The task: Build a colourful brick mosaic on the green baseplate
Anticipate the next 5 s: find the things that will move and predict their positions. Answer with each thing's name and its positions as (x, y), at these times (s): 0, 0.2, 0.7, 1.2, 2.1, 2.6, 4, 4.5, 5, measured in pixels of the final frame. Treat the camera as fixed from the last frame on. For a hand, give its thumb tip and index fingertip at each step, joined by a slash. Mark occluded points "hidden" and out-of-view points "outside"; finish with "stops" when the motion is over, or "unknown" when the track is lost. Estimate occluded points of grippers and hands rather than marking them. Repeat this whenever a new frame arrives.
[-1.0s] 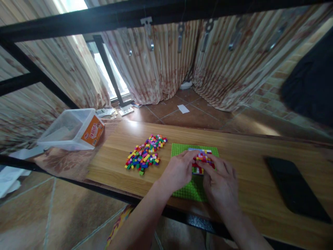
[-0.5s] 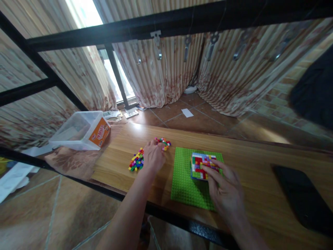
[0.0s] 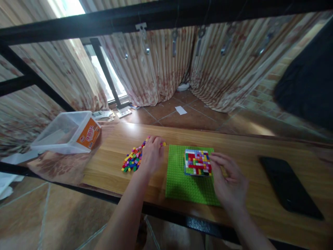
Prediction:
small yellow brick: (164, 144) (187, 155) (200, 163) (204, 160) hidden hidden (193, 163) stops
small pink brick: hidden hidden (196, 162) (190, 159) (185, 169) hidden hidden (188, 172) (188, 172)
left hand: (162, 147)/(166, 145) (185, 158)/(188, 154) (204, 169)/(200, 164) (197, 163)/(193, 160) (190, 175)/(194, 169) (190, 176)/(196, 169) (191, 178)/(196, 172) (191, 178)/(197, 169) (193, 179)/(199, 169)
right hand: (213, 162)/(208, 159) (208, 160)/(205, 156) (201, 165)/(198, 163) (205, 163)/(200, 159) (192, 160)/(189, 163) (194, 159)/(190, 162) (193, 164)/(189, 161) (194, 159)/(191, 160) (194, 158)/(191, 161)

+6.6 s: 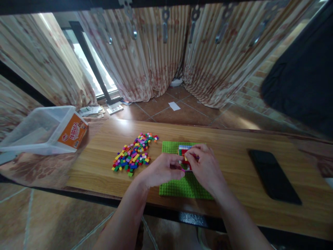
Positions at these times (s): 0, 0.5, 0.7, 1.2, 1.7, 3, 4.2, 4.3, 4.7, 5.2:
small yellow brick: (186, 158) (185, 159) (185, 159) (186, 158) (185, 158) (186, 158) (194, 152) (194, 152) (186, 157) hidden
small pink brick: (183, 169) (184, 169) (184, 169) (183, 168) (183, 167) hidden hidden hidden (184, 153) hidden
left hand: (189, 177)/(190, 172) (188, 177)/(187, 174) (189, 176)/(190, 172) (190, 175)/(192, 169) (188, 174)/(192, 166) (178, 159)/(179, 158) (179, 158)/(182, 153) (178, 158)/(182, 155) (182, 156)/(186, 156) (177, 156)/(183, 159)
right hand: (187, 153)/(184, 157) (186, 152)/(184, 157) (188, 153)/(185, 157) (187, 154)/(184, 158) (186, 154)/(184, 158) (188, 155)/(185, 156) (196, 151)/(193, 151) (196, 151)/(192, 151) (190, 154)/(185, 153) (186, 156)/(183, 157)

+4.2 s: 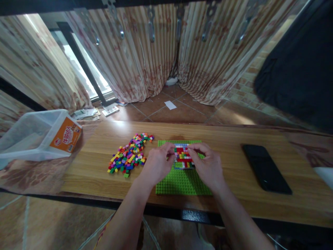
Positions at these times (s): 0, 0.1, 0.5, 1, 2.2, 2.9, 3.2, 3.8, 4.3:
small yellow brick: (188, 150) (189, 149) (181, 155) hidden hidden hidden hidden hidden hidden
small pink brick: hidden hidden (178, 152) hidden (177, 157) (176, 158) (167, 163) (172, 160) (176, 158)
left hand: (174, 156)/(177, 152) (173, 156)/(177, 154) (177, 154)/(180, 155) (172, 155)/(178, 158) (175, 160)/(182, 163) (175, 162)/(183, 164) (162, 161)/(169, 161) (167, 159)/(170, 162) (172, 158)/(175, 161)
right hand: (191, 149)/(187, 149) (190, 149)/(187, 149) (184, 152)/(180, 151) (181, 154)/(178, 155) (185, 152)/(187, 144) (182, 152)/(187, 140) (185, 151)/(191, 141) (192, 148)/(193, 142) (192, 148)/(192, 144)

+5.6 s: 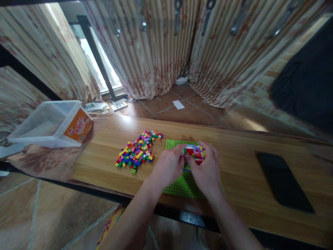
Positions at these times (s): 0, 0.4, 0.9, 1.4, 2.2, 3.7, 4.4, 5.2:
left hand: (182, 157)/(189, 148) (183, 156)/(188, 148) (178, 153)/(183, 149) (187, 154)/(186, 150) (164, 142)/(169, 142) (184, 158)/(189, 161) (182, 158)/(186, 156) (183, 155)/(185, 157)
right hand: (189, 154)/(198, 143) (188, 154)/(199, 142) (207, 148)/(210, 142) unknown

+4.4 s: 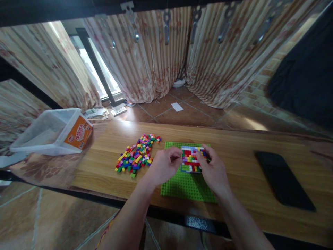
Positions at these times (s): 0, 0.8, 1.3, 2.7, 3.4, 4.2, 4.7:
left hand: (181, 160)/(185, 159) (181, 158)/(183, 159) (179, 156)/(183, 159) (151, 150)/(156, 151) (183, 155)/(182, 147) (184, 154)/(184, 151) (177, 171)/(185, 171)
right hand: (197, 152)/(201, 145) (189, 156)/(202, 143) (189, 156)/(201, 143) (196, 153)/(199, 146) (192, 153)/(188, 152) (194, 157)/(190, 157) (184, 161)/(182, 162)

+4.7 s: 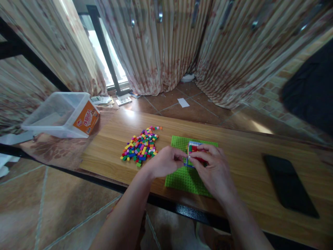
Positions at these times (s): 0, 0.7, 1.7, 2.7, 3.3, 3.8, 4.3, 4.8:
small purple brick: hidden hidden (202, 162) (217, 164) (213, 164) (214, 165) (213, 165) (224, 156)
small red brick: hidden hidden hidden (185, 148) (187, 150) (187, 150) (195, 152) (201, 156)
left hand: (184, 164)/(191, 165) (182, 170)/(188, 173) (203, 166)/(207, 151) (187, 152)/(189, 144) (188, 153)/(189, 146) (188, 153)/(191, 146) (197, 156)/(198, 147) (202, 159)/(205, 150)
right hand: (191, 156)/(188, 156) (192, 165)/(188, 157) (202, 165)/(199, 164) (220, 165)/(216, 167) (215, 164)/(212, 166) (214, 164)/(213, 167) (214, 165)/(213, 168) (228, 157)/(223, 158)

